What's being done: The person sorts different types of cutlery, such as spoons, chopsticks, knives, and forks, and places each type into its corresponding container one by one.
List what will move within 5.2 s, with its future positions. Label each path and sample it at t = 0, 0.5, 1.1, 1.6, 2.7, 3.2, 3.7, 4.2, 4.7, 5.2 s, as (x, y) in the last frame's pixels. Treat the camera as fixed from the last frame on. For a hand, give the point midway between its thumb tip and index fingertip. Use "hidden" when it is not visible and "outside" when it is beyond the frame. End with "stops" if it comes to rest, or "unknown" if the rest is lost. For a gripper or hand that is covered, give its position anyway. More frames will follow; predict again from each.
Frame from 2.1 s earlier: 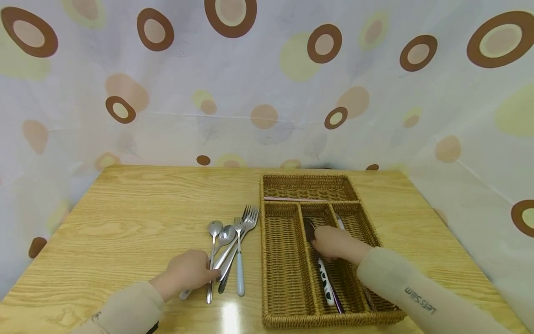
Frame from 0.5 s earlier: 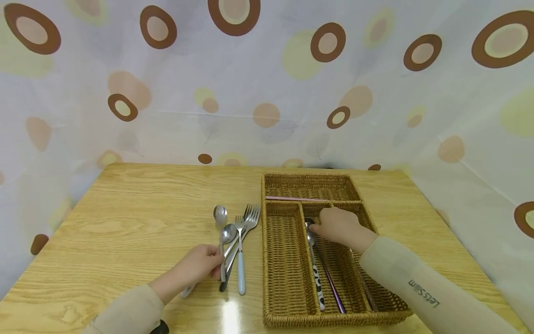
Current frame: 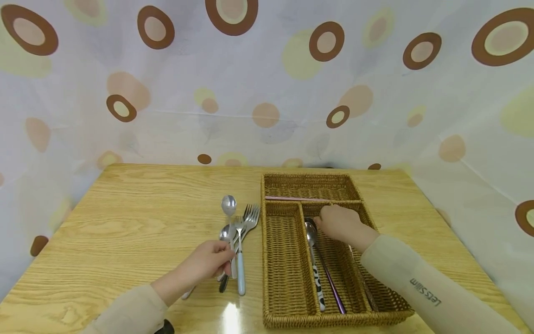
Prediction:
all-silver spoon: (231, 236) (250, 234) (271, 235) (292, 237) (327, 257) (332, 263) (336, 268) stops
spoon with white handle: (218, 245) (218, 245) (218, 245) (218, 245) (218, 245) (215, 260) (213, 258) (219, 246) (230, 239) (246, 234)
left hand: (241, 255) (259, 255) (279, 256) (300, 259) (211, 270) (212, 271) (215, 269) (224, 257) (238, 247) (253, 243)
right hand: (325, 224) (318, 220) (306, 215) (295, 224) (329, 238) unknown

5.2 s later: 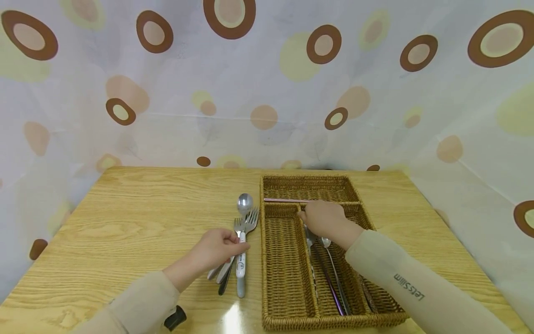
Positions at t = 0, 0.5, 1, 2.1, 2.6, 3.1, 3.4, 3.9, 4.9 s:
spoon with white handle: (243, 236) (258, 234) (274, 235) (308, 239) (321, 252) (328, 265) (328, 272) (333, 273) (333, 273)
fork with light blue handle: (239, 260) (239, 260) (239, 260) (239, 260) (239, 260) (239, 260) (239, 256) (234, 246) (241, 240)
left hand: (252, 245) (267, 243) (283, 246) (258, 247) (247, 269) (246, 272) (246, 269) (243, 263) (252, 254)
right hand: (311, 220) (300, 217) (290, 217) (312, 220) (326, 237) (327, 246) (324, 240) (324, 234) (326, 229)

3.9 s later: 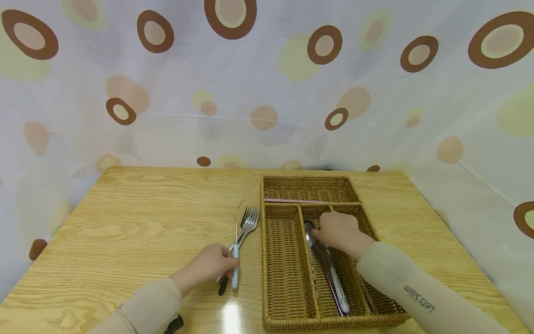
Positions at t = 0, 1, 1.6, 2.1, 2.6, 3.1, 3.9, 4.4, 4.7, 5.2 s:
fork with light blue handle: (236, 247) (242, 240) (251, 241) (264, 243) (282, 247) (288, 248) (294, 263) (297, 271) stops
left hand: (244, 263) (252, 255) (262, 258) (273, 261) (288, 264) (291, 264) (233, 259) (234, 261) (234, 264) (241, 266)
right hand: (324, 234) (326, 229) (330, 228) (317, 224) (297, 228) (295, 232) unknown

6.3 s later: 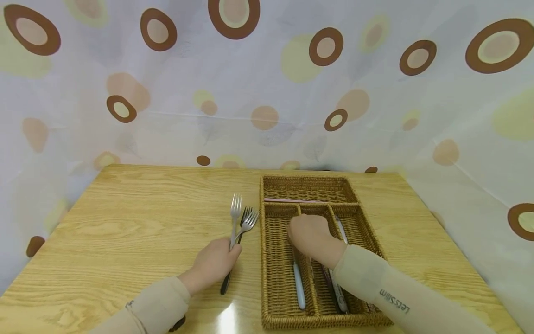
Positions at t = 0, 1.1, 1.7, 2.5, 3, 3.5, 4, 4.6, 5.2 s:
silver fork: (234, 236) (256, 234) (276, 238) (288, 250) (289, 262) stops
silver fork: (238, 236) (238, 236) (238, 236) (238, 236) (238, 236) (230, 246) (235, 246) (243, 238) (260, 237)
left hand: (243, 248) (263, 252) (285, 259) (239, 252) (222, 263) (227, 268) (236, 261) (251, 257) (270, 260)
right hand: (302, 234) (285, 228) (283, 231) (294, 239) (293, 250) (291, 248) (292, 235) (286, 223) (277, 222)

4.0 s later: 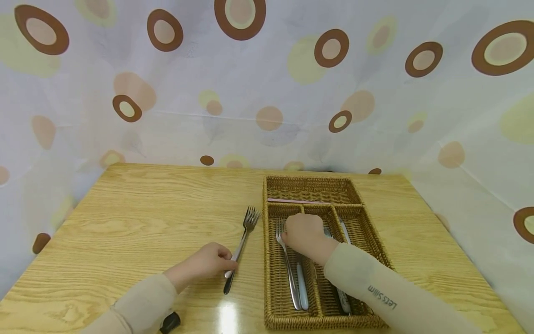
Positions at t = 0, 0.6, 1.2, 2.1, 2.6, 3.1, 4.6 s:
silver fork: (239, 246) (248, 238) (265, 237) (289, 242) (287, 260) (284, 267) (282, 267)
black fork: (239, 251) (239, 251) (239, 251) (239, 251) (242, 250) (241, 247) (252, 239)
left hand: (239, 261) (255, 257) (274, 261) (246, 261) (238, 274) (235, 270) (259, 259)
right hand: (295, 235) (289, 224) (280, 223) (294, 232) (295, 245) (288, 243) (287, 226)

